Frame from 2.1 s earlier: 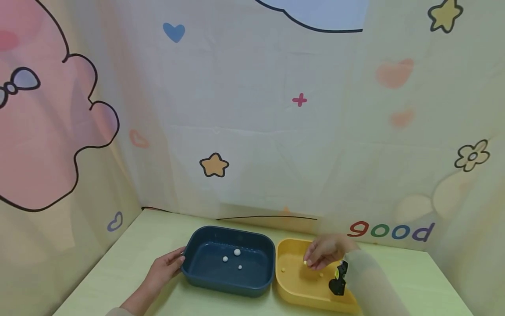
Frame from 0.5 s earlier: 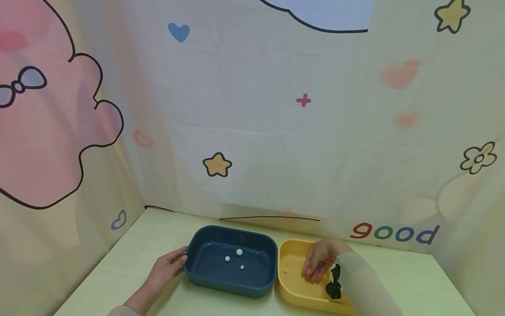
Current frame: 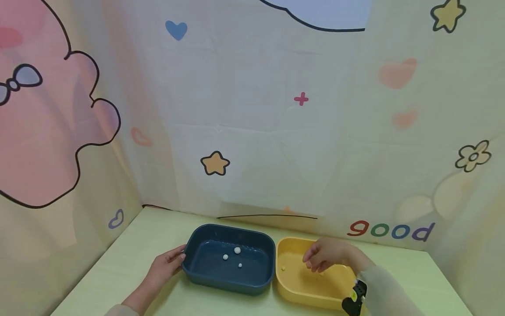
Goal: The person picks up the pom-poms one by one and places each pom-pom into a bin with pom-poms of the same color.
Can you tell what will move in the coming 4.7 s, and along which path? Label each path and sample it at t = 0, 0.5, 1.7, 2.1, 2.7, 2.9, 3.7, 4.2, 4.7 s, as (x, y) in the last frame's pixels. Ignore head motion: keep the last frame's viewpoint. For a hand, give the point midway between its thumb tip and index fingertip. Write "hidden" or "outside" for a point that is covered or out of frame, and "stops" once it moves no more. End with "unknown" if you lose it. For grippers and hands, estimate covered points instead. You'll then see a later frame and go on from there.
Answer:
white pom-pom: hidden hidden hidden hidden hidden hidden outside (270, 294) (270, 265)
right hand: (305, 257) (297, 274) outside outside outside outside (267, 308) (270, 284) (271, 260)

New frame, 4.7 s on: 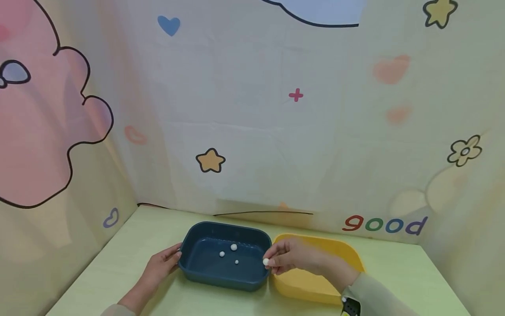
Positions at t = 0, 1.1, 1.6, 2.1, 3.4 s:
white pom-pom: (266, 262) (251, 231) (243, 234) (240, 244) (226, 255)
right hand: (267, 257) (255, 226) (247, 231) (243, 240) (241, 239)

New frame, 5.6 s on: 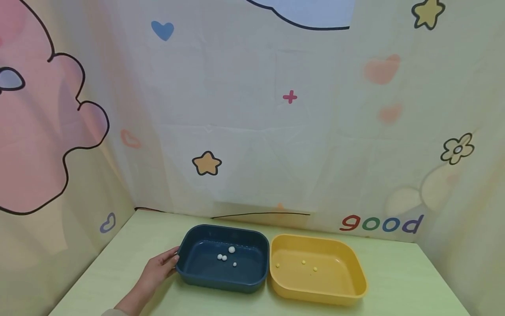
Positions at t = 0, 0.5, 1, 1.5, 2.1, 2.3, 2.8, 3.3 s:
larger yellow pom-pom: hidden hidden hidden (317, 287) (327, 253) (327, 249) (322, 255) (322, 267)

